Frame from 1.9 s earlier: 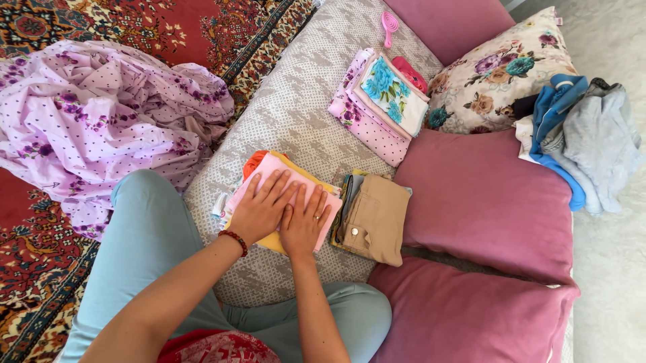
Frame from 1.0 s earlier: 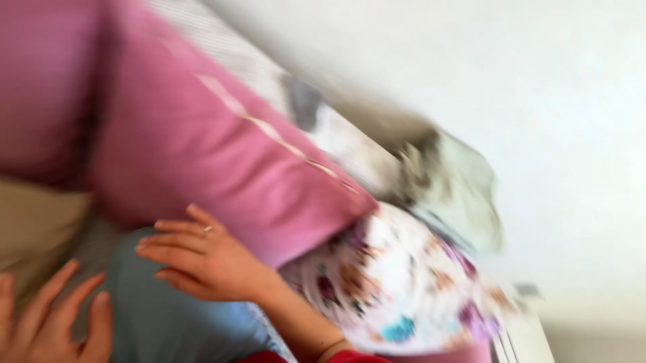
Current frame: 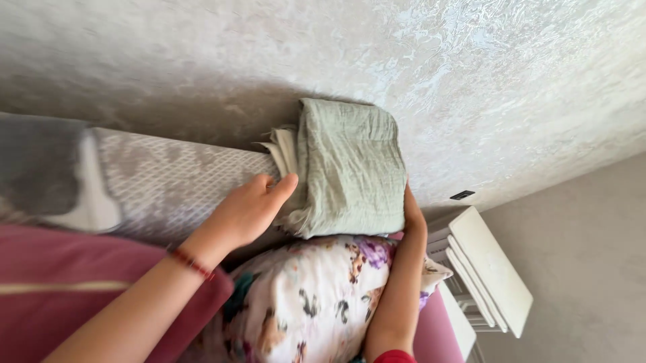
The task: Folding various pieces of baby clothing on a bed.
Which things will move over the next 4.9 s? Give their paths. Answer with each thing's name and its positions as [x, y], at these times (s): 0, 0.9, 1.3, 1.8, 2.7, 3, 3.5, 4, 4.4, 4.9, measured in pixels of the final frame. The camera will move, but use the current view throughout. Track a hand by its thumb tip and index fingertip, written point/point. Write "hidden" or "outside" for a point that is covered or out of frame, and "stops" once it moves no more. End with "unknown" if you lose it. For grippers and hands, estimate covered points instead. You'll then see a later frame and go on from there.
stack of folded clothes with pale green muslin on top: [345, 169] [328, 173] [265, 155] hidden hidden hidden hidden hidden hidden hidden
left hand: [292, 181]/[276, 187] [259, 223]/[288, 180] [264, 156]/[273, 153] outside unknown
right hand: [404, 177]/[385, 176] [385, 177]/[371, 176] [354, 146]/[328, 137] outside outside outside unknown

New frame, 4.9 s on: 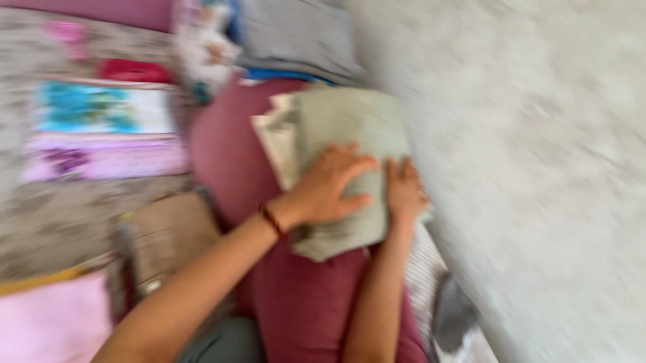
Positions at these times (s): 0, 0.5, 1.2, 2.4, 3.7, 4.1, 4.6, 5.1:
left hand: [368, 202]/[372, 167] [86, 347]/[85, 330] outside outside/[34, 341] outside/[77, 337] outside/[62, 340] outside/[41, 349] outside/[34, 355]
right hand: [388, 163]/[409, 159] [324, 182]/[355, 142] [124, 285]/[143, 287] [155, 282]/[158, 281] [178, 278]/[169, 279] [167, 287]/[152, 286] [145, 295]/[138, 292] [139, 301]/[126, 300]

